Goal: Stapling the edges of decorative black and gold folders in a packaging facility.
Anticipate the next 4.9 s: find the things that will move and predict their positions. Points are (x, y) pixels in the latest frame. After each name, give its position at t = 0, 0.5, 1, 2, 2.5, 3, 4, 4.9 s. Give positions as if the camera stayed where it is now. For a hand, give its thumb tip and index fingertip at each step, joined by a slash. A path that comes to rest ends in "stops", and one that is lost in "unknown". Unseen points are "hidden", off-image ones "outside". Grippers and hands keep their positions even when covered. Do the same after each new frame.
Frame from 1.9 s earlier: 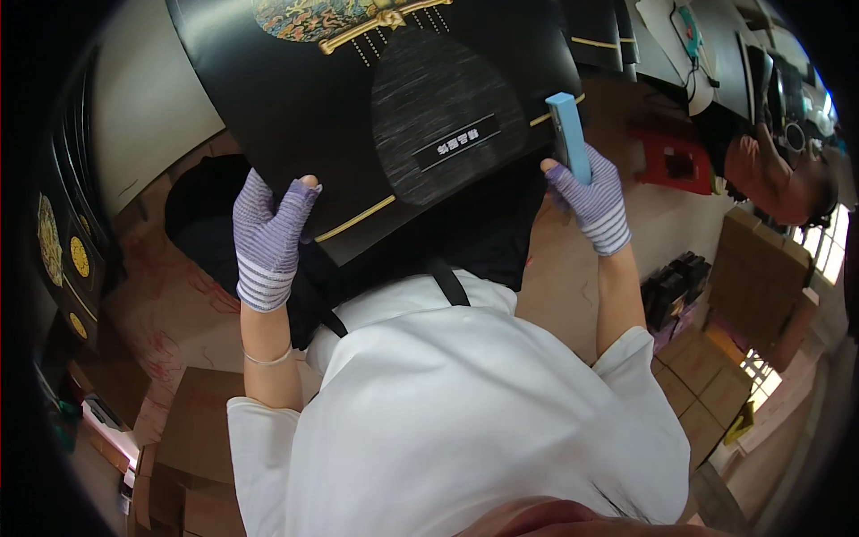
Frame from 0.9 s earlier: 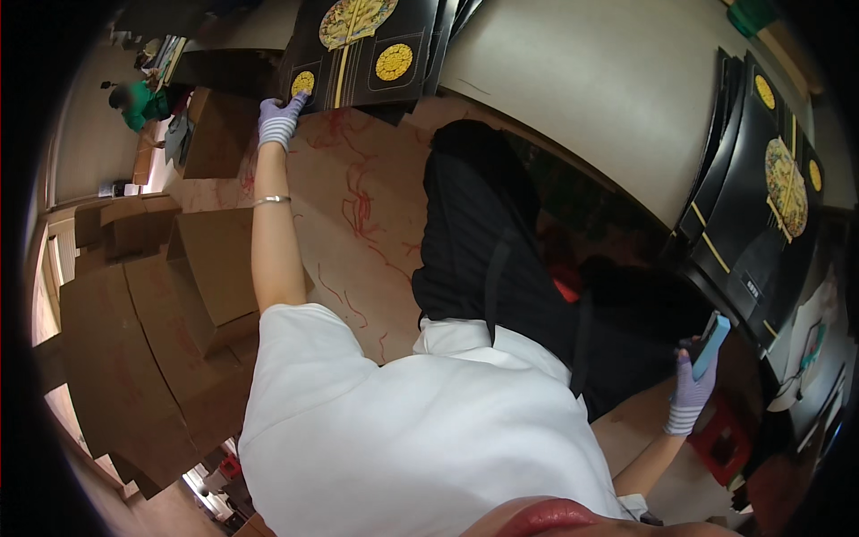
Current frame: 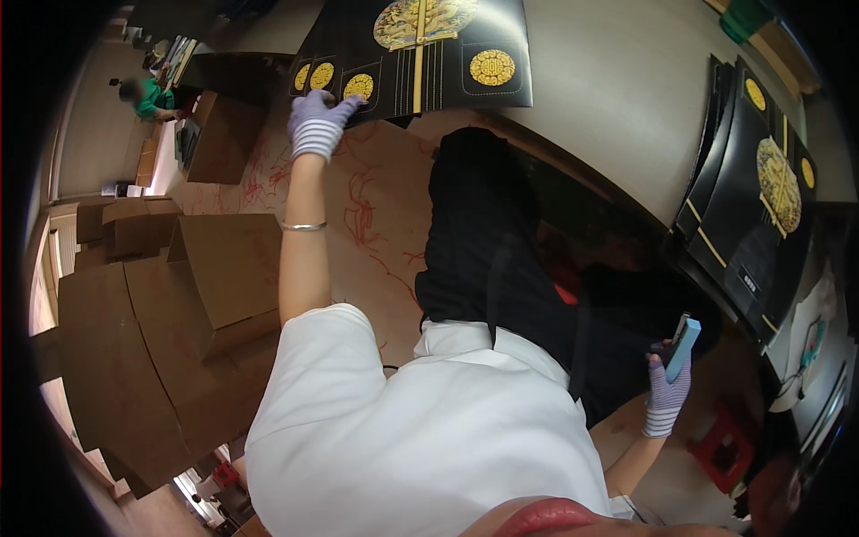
light blue plier stapler: (680, 346) (671, 341) (685, 391) (685, 340) (724, 381) (727, 379) (684, 347) (705, 401)
black and gold folder: (423, 24) (446, 25) (731, 211) (707, 233) (696, 218) (679, 211) (685, 213) (703, 207)
left hand: (357, 101)/(323, 95) (362, 102)/(367, 101) (649, 222)/(646, 211) (620, 245)/(622, 226) (579, 201)/(606, 204) (637, 245)/(644, 264) (658, 264)/(654, 282) (621, 246)/(640, 234)
right hand: (654, 358)/(671, 339) (645, 353)/(661, 338) (638, 389)/(654, 360) (655, 350)/(660, 342) (705, 384)/(700, 354) (725, 396)/(719, 362) (666, 340)/(664, 338) (692, 395)/(691, 380)

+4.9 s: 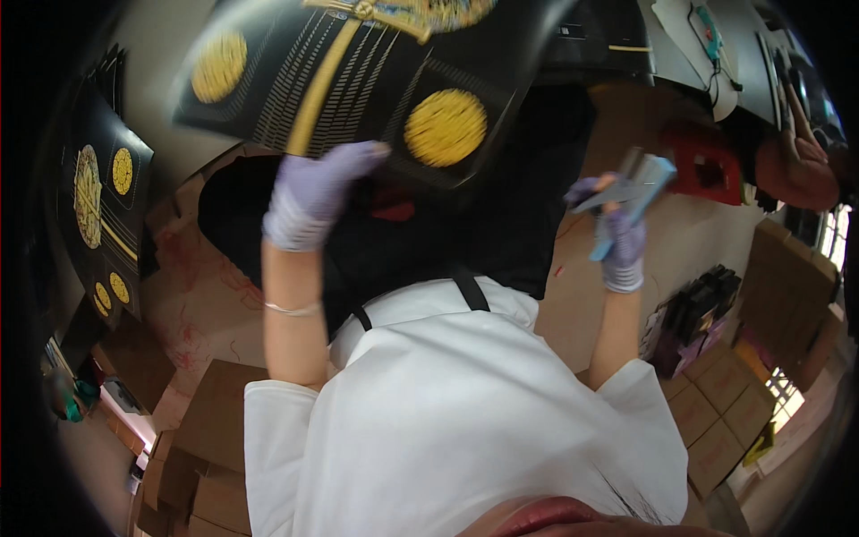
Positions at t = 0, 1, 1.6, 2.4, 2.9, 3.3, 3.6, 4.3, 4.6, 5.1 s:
light blue plier stapler: (631, 195) (480, 223) (593, 140) (627, 129) (628, 113) (621, 131) (580, 161) (326, 233) (321, 217) (381, 192)
black and gold folder: (383, 27) (456, 64) (414, 72) outside stops
black and gold folder: (91, 196) (91, 196) (91, 196) (91, 196) (105, 183) (109, 176) (108, 182) (223, 145) (214, 170) (223, 171)
left hand: (361, 153)/(365, 123) (389, 130)/(384, 110) (331, 149)/(325, 123) (208, 67)/(186, 68) (143, 292)/(146, 306) (155, 264)/(151, 289) (147, 285)/(154, 284) (280, 248)/(277, 238) (256, 274)/(254, 269) (250, 283)/(251, 251)
right hand: (606, 203)/(594, 183) (468, 268)/(479, 244) (559, 167)/(558, 170) (593, 137)/(587, 140) (603, 126)/(595, 110) (596, 144)/(585, 125) (554, 182)/(548, 156) (348, 273)/(355, 247) (343, 262)/(354, 230) (389, 251)/(383, 205)

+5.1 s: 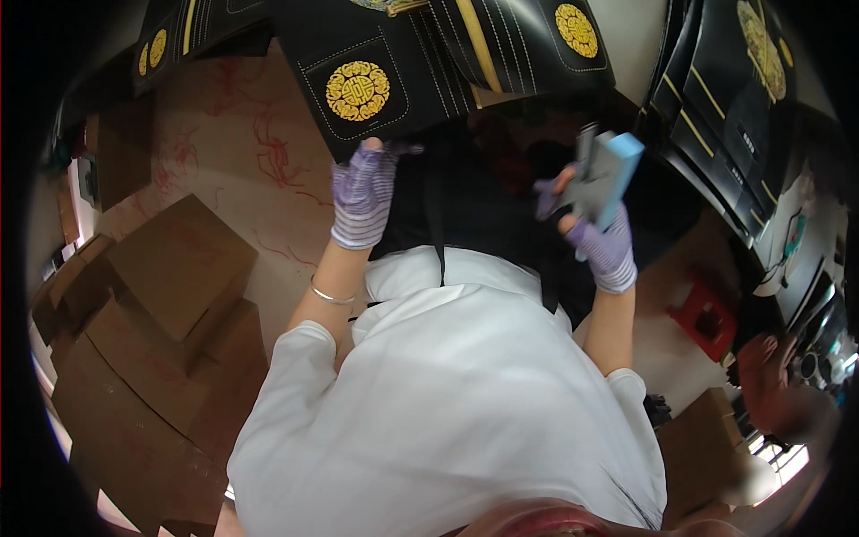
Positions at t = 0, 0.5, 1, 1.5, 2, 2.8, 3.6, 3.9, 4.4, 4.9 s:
light blue plier stapler: (603, 181) (681, 152) (612, 188) (548, 169) (564, 168) (574, 187) (771, 195) (748, 143) stops
black and gold folder: (436, 20) (448, 15) (458, 20) (417, 29) (431, 39) (431, 40) (432, 21) (429, 20) (362, 9) (441, 76)
left hand: (361, 140)/(377, 111) (387, 102)/(425, 89) (492, 82)/(512, 89) (475, 132)/(497, 133) (488, 146)/(493, 153) (491, 149)/(494, 156) (461, 139)/(467, 146) (459, 153)/(463, 157) (257, 148)/(261, 98) (210, 163)/(252, 83)
right hand: (562, 226)/(560, 182) (636, 195)/(606, 133) (571, 209)/(578, 187) (509, 196)/(521, 180) (523, 195)/(533, 182) (541, 206)/(538, 190) (738, 204)/(773, 198) (598, 139)/(607, 109) (606, 180)/(619, 150) (617, 204)/(597, 200)

